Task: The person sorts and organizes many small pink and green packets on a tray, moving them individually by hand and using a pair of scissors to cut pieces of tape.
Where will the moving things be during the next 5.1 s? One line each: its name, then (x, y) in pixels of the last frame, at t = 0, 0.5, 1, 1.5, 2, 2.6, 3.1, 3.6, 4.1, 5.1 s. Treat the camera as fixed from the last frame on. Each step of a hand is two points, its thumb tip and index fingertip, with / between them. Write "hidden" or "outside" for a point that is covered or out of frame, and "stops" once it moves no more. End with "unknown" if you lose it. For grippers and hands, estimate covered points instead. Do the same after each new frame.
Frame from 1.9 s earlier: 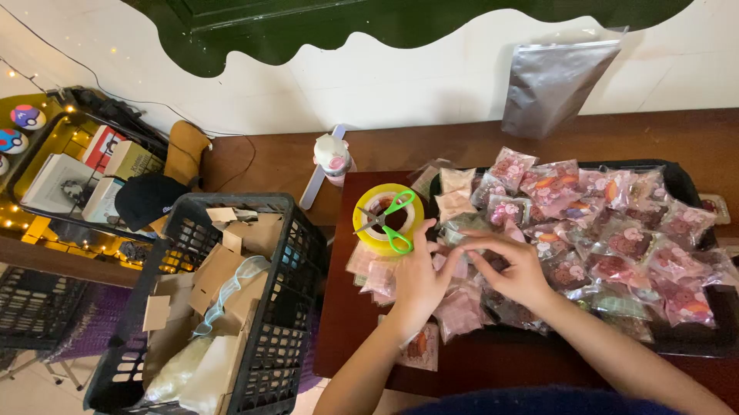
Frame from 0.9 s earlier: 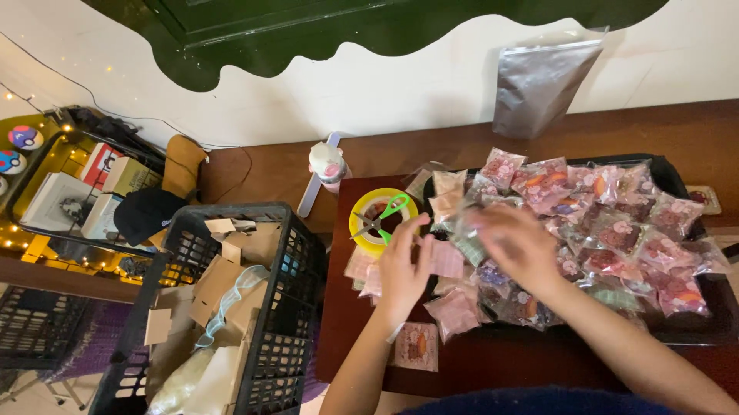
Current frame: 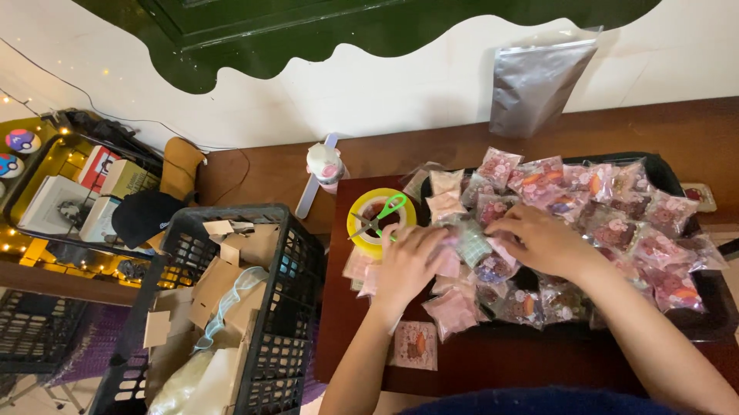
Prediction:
green-handled scissors: (375, 220) (375, 220) (375, 220) (375, 220) (371, 229) (373, 220) (368, 225) (373, 231) (347, 260) (351, 265)
yellow tape roll: (380, 221) (380, 221) (380, 221) (380, 221) (380, 221) (375, 224) (367, 233) stops
clear packet with magenta contents: (493, 210) (500, 207) (437, 282) (393, 299) (383, 307) stops
left hand: (449, 248)/(444, 233) (454, 254)/(443, 228) (355, 279)/(343, 265) (360, 257)/(347, 247) (354, 257)/(350, 254) (356, 272)/(347, 271) (342, 277)/(339, 275) (342, 277)/(336, 273) (342, 279)/(337, 278) (342, 279)/(341, 278)
right hand: (499, 244)/(490, 230) (502, 219)/(497, 191) (444, 287)/(425, 255) (387, 299)/(379, 287) (385, 247)/(366, 220) (372, 244)/(364, 217) (380, 236)/(357, 206) (393, 225)/(374, 220) (350, 245)/(352, 244) (346, 251)/(347, 249)

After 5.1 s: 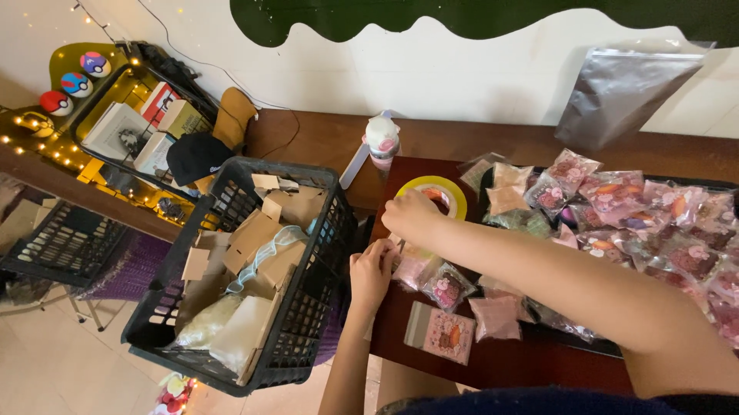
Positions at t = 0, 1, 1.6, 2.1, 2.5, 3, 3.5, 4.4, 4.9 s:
green-handled scissors: (402, 240) (437, 214) stops
clear packet with magenta contents: (447, 287) (447, 287) (453, 290) (517, 265) (537, 251) (539, 264) (541, 266) (536, 262) (539, 237)
left hand: (393, 251)/(392, 250) (374, 248)/(369, 252) (376, 236)/(372, 235) (481, 231)/(481, 224) (503, 249)/(502, 242) (513, 257)/(511, 253) (523, 259)/(517, 254) (532, 263)/(526, 246) (500, 244)/(490, 209)
right hand: (399, 225)/(400, 223) (452, 237)/(441, 199) (444, 303)/(443, 265) (524, 282)/(523, 276) (535, 276)/(532, 270) (542, 270)/(536, 263) (529, 294)/(527, 285) (532, 277)/(533, 245) (541, 254)/(555, 216)

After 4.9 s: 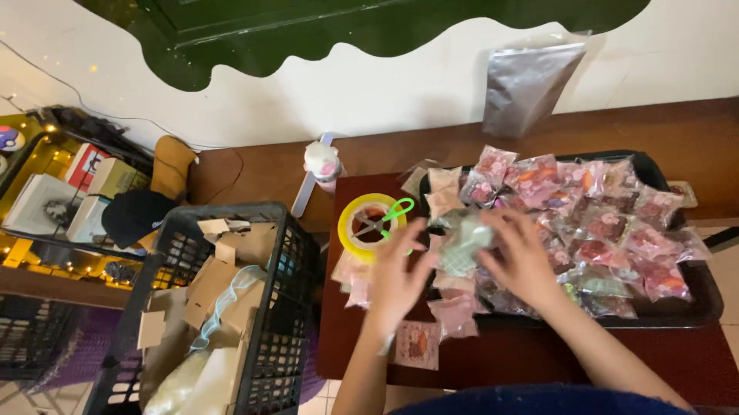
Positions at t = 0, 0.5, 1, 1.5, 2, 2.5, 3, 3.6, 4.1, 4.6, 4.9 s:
clear packet with magenta contents: (464, 242) (450, 253) (450, 253) (450, 253) (450, 253) (450, 253) hidden hidden hidden hidden hidden
pale pink checked packet: (360, 287) (360, 287) (377, 290) (382, 282) (376, 278) (370, 280) (453, 252) (470, 249) stops
pink packet with orange print: (533, 176) (533, 176) (533, 176) (533, 176) (533, 176) (533, 176) (533, 176) (530, 192) (409, 265) (361, 308) (363, 309)
left hand: (437, 252)/(422, 221) (379, 304)/(353, 278) (389, 307)/(360, 277) (391, 299)/(358, 267) (374, 296)/(350, 268) (362, 299)/(346, 269) (395, 288)/(390, 267) (475, 292)/(474, 272) (409, 276)/(403, 250) (360, 328)/(357, 303) (351, 266)/(336, 253)
right hand: (479, 254)/(482, 217) (463, 253)/(469, 209) (395, 295)/(388, 263) (395, 289)/(384, 262) (393, 284)/(385, 263) (387, 288)/(378, 269) (460, 247)/(457, 224) (522, 214)/(527, 184) (415, 281)/(404, 242) (403, 246)/(392, 218) (415, 236)/(395, 213)

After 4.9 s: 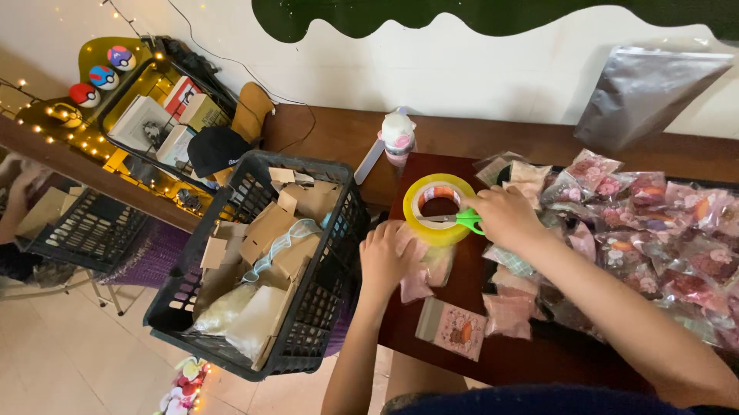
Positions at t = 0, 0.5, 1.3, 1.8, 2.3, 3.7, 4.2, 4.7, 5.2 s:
green-handled scissors: (457, 219) (400, 192) (406, 196) (439, 229) hidden (452, 205) (447, 200) stops
pink packet with orange print: (415, 285) (415, 285) (415, 285) hidden hidden (407, 283) (426, 258) (554, 232) (541, 242)
left hand: (410, 240)/(399, 224) (413, 237)/(407, 231) (418, 254)/(410, 246) (417, 257)/(412, 251) (420, 258)/(413, 258) (423, 298)/(395, 250) (443, 274)/(405, 217) (527, 243)/(523, 234) (536, 248)/(534, 241)
right hand: (482, 225)/(466, 197) (394, 210)/(411, 174) (404, 207)/(414, 172) (450, 211)/(443, 207) (427, 232)/(427, 221) (463, 230)/(451, 189) (449, 264)/(449, 229) (568, 232)/(563, 219) (557, 246)/(555, 226)

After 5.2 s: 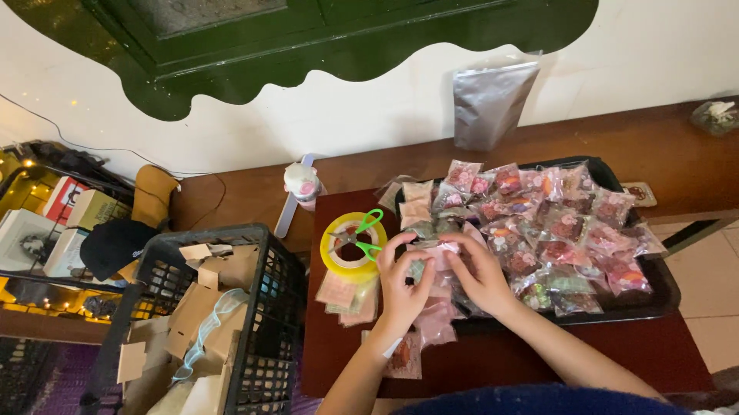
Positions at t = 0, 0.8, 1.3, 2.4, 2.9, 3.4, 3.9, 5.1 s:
green checked packet: hidden hidden hidden (439, 241) (395, 272) (361, 297) (366, 290) (398, 239)
left hand: (433, 263)/(429, 258) (436, 265)/(429, 250) (431, 256)/(424, 242) (418, 255)/(420, 248) (391, 286)/(394, 272) (351, 302)/(351, 296) (354, 298)/(362, 294) (386, 241)/(379, 235)
right hand: (451, 255)/(444, 238) (451, 262)/(450, 240) (497, 231)/(492, 212) (456, 258)/(456, 250) (432, 299)/(420, 291) (421, 307)/(414, 295) (426, 299)/(419, 289) (450, 282)/(433, 245)

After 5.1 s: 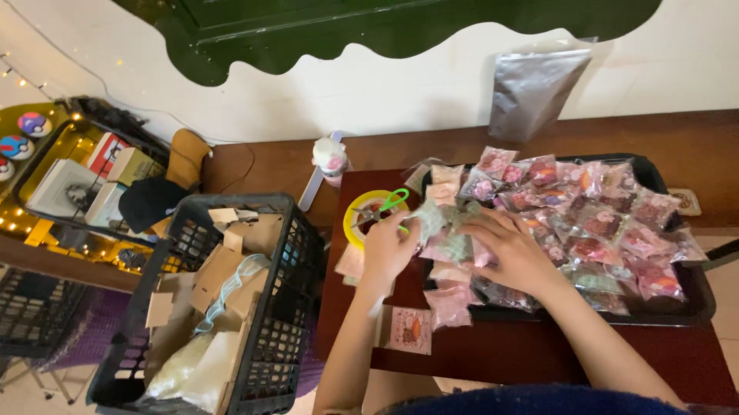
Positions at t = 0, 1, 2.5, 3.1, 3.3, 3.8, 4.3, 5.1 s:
pink packet with orange print: hidden (490, 258) (459, 238) (462, 236) (463, 237) (485, 234) stops
left hand: (415, 220)/(408, 214) (493, 284)/(485, 235) (470, 248)/(465, 236) (448, 229)/(447, 237) (447, 230)/(449, 243) (471, 271)/(457, 226) (462, 280)/(445, 223) (446, 233)/(435, 204)
right hand: (476, 268)/(463, 229) (504, 252)/(508, 234) (484, 264)/(480, 245) (482, 246)/(485, 230) (483, 247)/(484, 229) (467, 268)/(467, 250) (507, 171)/(511, 146) (481, 203)/(490, 165)

